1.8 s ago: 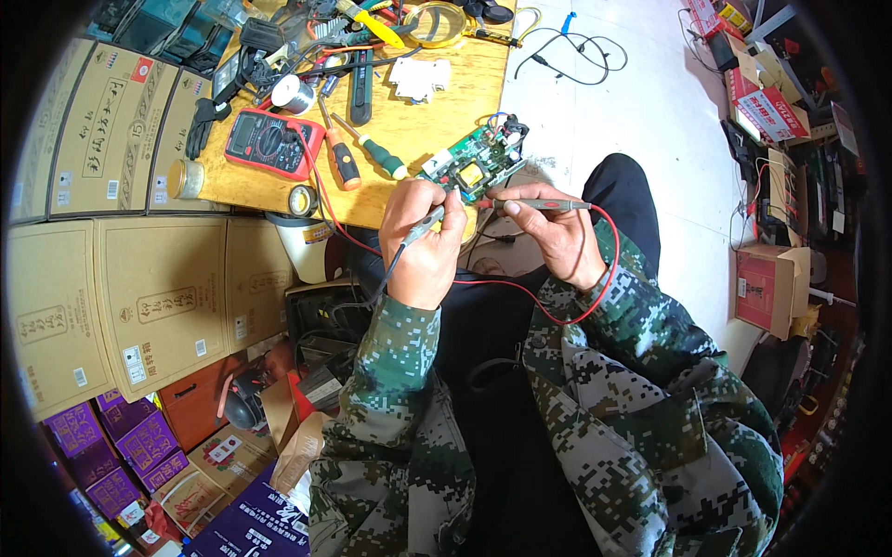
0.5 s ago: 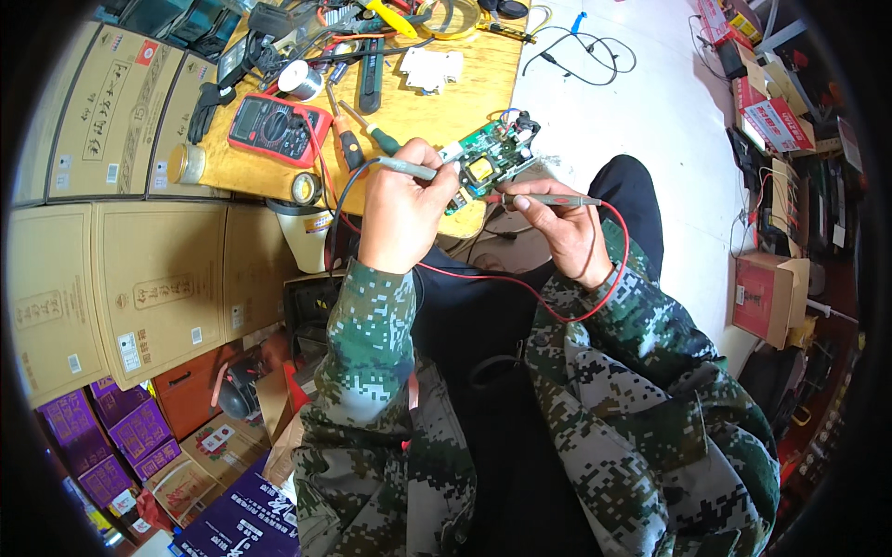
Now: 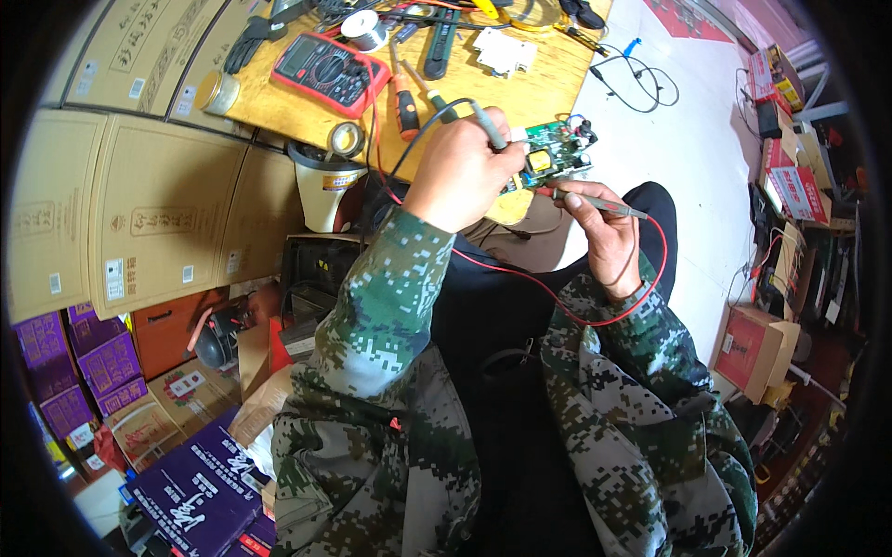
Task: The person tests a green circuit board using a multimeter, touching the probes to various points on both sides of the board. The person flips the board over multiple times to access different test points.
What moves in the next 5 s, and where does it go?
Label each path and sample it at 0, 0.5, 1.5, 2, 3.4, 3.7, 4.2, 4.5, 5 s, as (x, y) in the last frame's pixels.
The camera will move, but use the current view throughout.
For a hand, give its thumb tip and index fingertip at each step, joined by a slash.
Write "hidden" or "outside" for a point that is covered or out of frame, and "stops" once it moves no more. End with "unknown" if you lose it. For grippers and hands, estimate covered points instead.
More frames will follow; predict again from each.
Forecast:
green circuit board: (549, 150) (549, 150) (549, 150) (549, 150) (549, 150) (550, 139) (545, 131) (546, 132) (542, 140)
gray multimeter probe with red lead: (596, 203) (598, 201) (599, 201) (596, 201) (595, 204) (598, 188) (607, 182) (637, 181) (624, 169)
gray multimeter probe with black lead: (489, 127) (500, 127) (499, 127) (497, 126) (479, 132) (430, 141) (444, 172) (455, 177) (423, 169)
left hand: (519, 147)/(499, 156) (528, 145)/(506, 151) (531, 144)/(508, 153) (529, 148)/(506, 153) (517, 154)/(498, 158) (488, 138)/(477, 147) (497, 161)/(491, 158) (506, 170)/(490, 177) (465, 146)/(471, 125)
right hand: (571, 198)/(558, 190) (573, 195)/(562, 185) (575, 195)/(562, 186) (574, 197)/(560, 187) (569, 201)/(556, 193) (571, 186)/(559, 179) (587, 176)/(570, 179) (623, 162)/(603, 154) (588, 147)/(579, 146)

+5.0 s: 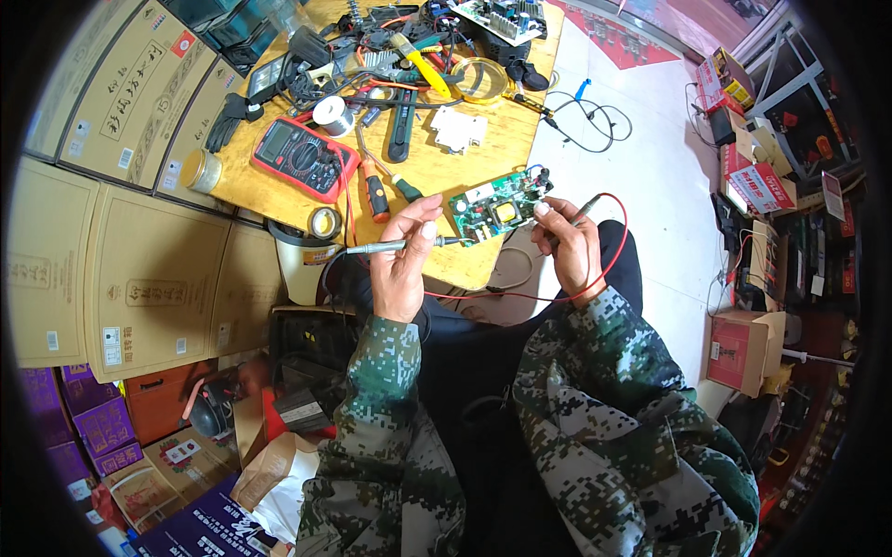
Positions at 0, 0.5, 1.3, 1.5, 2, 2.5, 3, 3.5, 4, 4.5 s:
green circuit board: (499, 205) (501, 191) (466, 205) (471, 206) stops
gray multimeter probe with red lead: (577, 219) (592, 199) (543, 168) (572, 191) (559, 204) (573, 218) (564, 235) (547, 244) (561, 227) (560, 233)
gray multimeter probe with black lead: (394, 246) (382, 243) (378, 242) (377, 242) (375, 240) (371, 240) (372, 241) (372, 242) (374, 244) (407, 292)
left hand: (429, 223)/(433, 201) (398, 220)/(418, 201) (381, 217)/(401, 203) (378, 216)/(399, 206) (373, 217)/(400, 202) (370, 217)/(400, 205) (382, 215)/(400, 210) (382, 214)/(400, 209) (388, 217)/(403, 214) (439, 257)/(429, 252)
right hand: (541, 206)/(534, 204) (548, 186)/(542, 171) (500, 176)/(506, 167) (528, 188)/(524, 183) (516, 206)/(515, 181) (550, 194)/(531, 188) (567, 205)/(532, 233) (514, 247)/(508, 235) (539, 221)/(527, 212) (532, 228)/(521, 220)

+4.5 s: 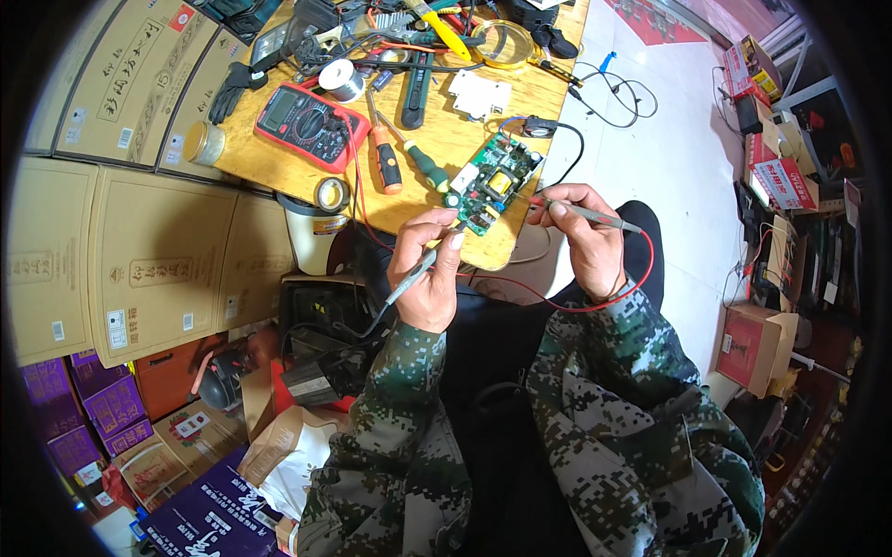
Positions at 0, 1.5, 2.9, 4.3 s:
gray multimeter probe with red lead: (585, 213) (591, 208) (534, 190) (536, 184)
gray multimeter probe with black lead: (420, 270) (452, 274) (454, 276) (458, 267)
left hand: (455, 233)/(444, 228) (473, 243)/(467, 231) (475, 242)/(464, 238) (478, 236)/(466, 231)
right hand: (556, 206)/(544, 196) (555, 202)/(554, 199) (503, 209)/(508, 194) (508, 203)/(508, 192)

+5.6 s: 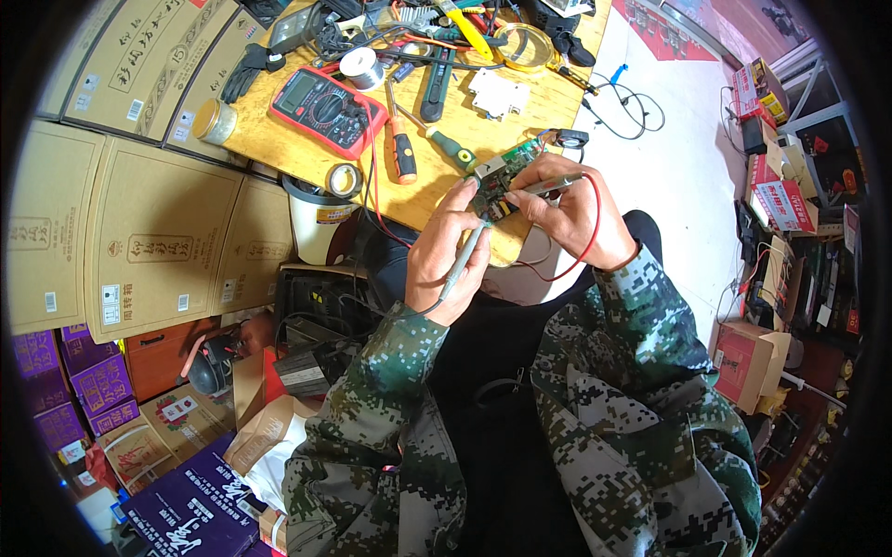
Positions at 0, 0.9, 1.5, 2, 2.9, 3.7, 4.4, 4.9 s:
green circuit board: (506, 178) (504, 178) (503, 178) (503, 179) (505, 178) (515, 177) (527, 174) (515, 184)
gray multimeter probe with red lead: (546, 185) (546, 184) (545, 183) (546, 184) (553, 181) (578, 200) (598, 200) (587, 211)
gray multimeter probe with black lead: (463, 259) (460, 254) (459, 253) (458, 253) (455, 249) (420, 225) (416, 221) (412, 225)
left hand: (484, 234)/(473, 224) (483, 230)/(475, 218) (483, 231)/(474, 219) (482, 230)/(473, 219) (482, 227)/(471, 215) (464, 207)/(455, 202) (469, 197)/(467, 189) (453, 200)/(453, 192)
right hand: (519, 202)/(521, 190) (516, 201)/(521, 192) (514, 202)/(519, 189) (518, 202)/(519, 191) (524, 198)/(526, 189) (546, 205)/(559, 161) (558, 198)/(577, 163) (543, 209)/(564, 176)

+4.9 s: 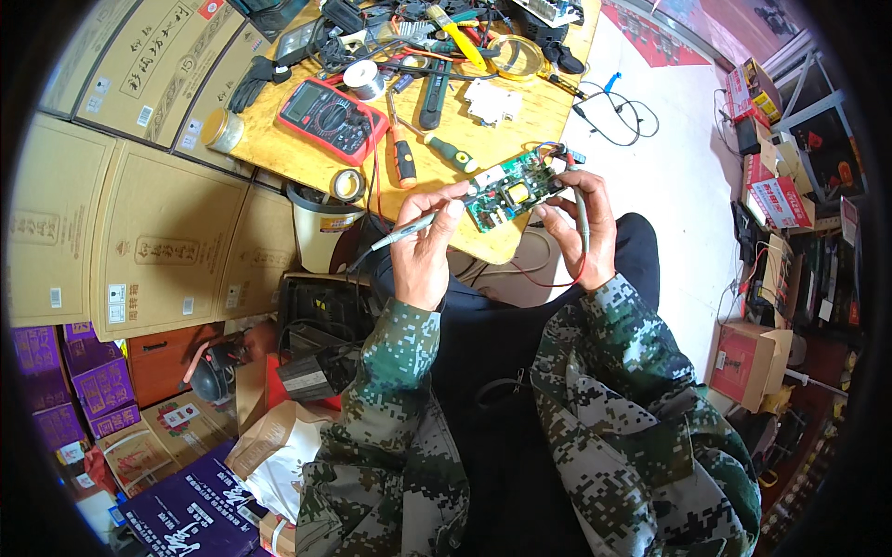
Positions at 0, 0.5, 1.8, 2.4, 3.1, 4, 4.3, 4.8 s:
green circuit board: (511, 188) (507, 193) (512, 191) (546, 199) (506, 196) (494, 203) stops
gray multimeter probe with red lead: (581, 213) (538, 226) (615, 219) (625, 208) (586, 151) (623, 204) (606, 261) (585, 242)
gray multimeter probe with black lead: (413, 228) (418, 231) (424, 241) (461, 293) (490, 345) (465, 253) (474, 243) (478, 237)
left hand: (452, 203)/(452, 197) (454, 202)/(449, 199) (459, 210)/(453, 207) (504, 269)/(494, 254) (536, 328)/(519, 308) (504, 233)/(495, 218) (508, 230)/(504, 214) (505, 227)/(505, 211)
right hand: (539, 212)/(559, 180) (516, 219)/(506, 197) (573, 216)/(595, 193) (583, 213)/(607, 184) (544, 183)/(546, 139) (607, 179)/(584, 166) (587, 244)/(565, 230) (559, 226)/(549, 223)

